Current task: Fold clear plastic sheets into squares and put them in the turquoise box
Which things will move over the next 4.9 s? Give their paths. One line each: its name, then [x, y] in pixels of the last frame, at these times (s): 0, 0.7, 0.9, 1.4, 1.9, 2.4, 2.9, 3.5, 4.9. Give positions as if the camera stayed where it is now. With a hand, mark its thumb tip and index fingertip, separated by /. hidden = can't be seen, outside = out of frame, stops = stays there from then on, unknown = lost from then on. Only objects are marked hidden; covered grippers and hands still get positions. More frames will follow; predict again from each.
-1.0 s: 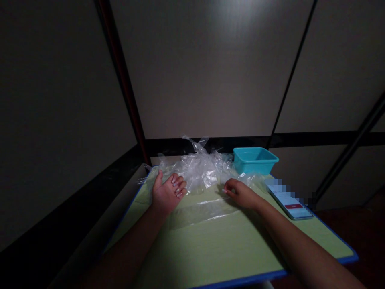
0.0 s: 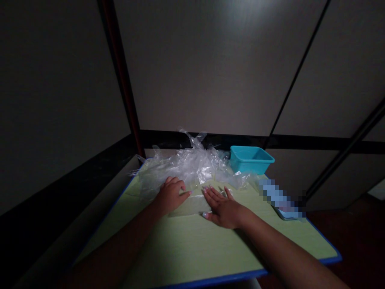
clear plastic sheet: [194, 205] [201, 204] [199, 204] [194, 203] [200, 203] [204, 203] [202, 205] [197, 203] hidden
left hand: [191, 194]/[186, 193] [193, 205]/[183, 200] [191, 197]/[183, 201] [190, 191]/[185, 196] [190, 195]/[182, 197] [191, 196]/[182, 196] [188, 202]/[180, 202] [187, 195]/[180, 198] unknown
right hand: [204, 216]/[203, 191] [217, 187]/[219, 192] [213, 193]/[211, 185] [202, 223]/[201, 192] [222, 182]/[218, 177] [223, 176]/[220, 186] [220, 181]/[220, 188] [217, 203]/[214, 186] unknown

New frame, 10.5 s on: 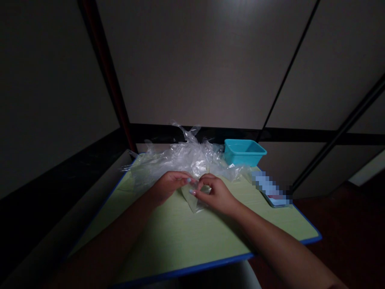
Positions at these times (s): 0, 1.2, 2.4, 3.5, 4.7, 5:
clear plastic sheet: [195, 197] [197, 195] [202, 195] [205, 197] stops
left hand: [190, 180]/[195, 182] [193, 182]/[196, 181] [196, 185]/[195, 190] [198, 197]/[200, 184] [201, 197]/[201, 188] [200, 201]/[202, 189]
right hand: [193, 191]/[197, 193] [200, 180]/[200, 176] [204, 180]/[208, 181] [213, 179]/[216, 186] [216, 185]/[218, 184] [214, 180]/[218, 183]

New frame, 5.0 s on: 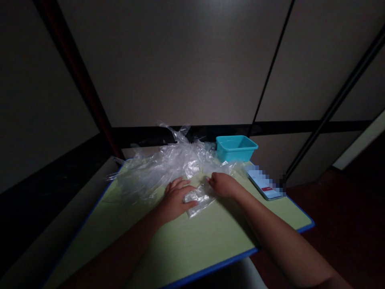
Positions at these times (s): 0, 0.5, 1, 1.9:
left hand: [195, 204]/[196, 190] [195, 201]/[197, 193] [196, 202]/[201, 194] [195, 199]/[201, 196]
right hand: [207, 180]/[212, 183] [209, 187]/[212, 189] [212, 191]/[213, 189] [211, 188]/[216, 192]

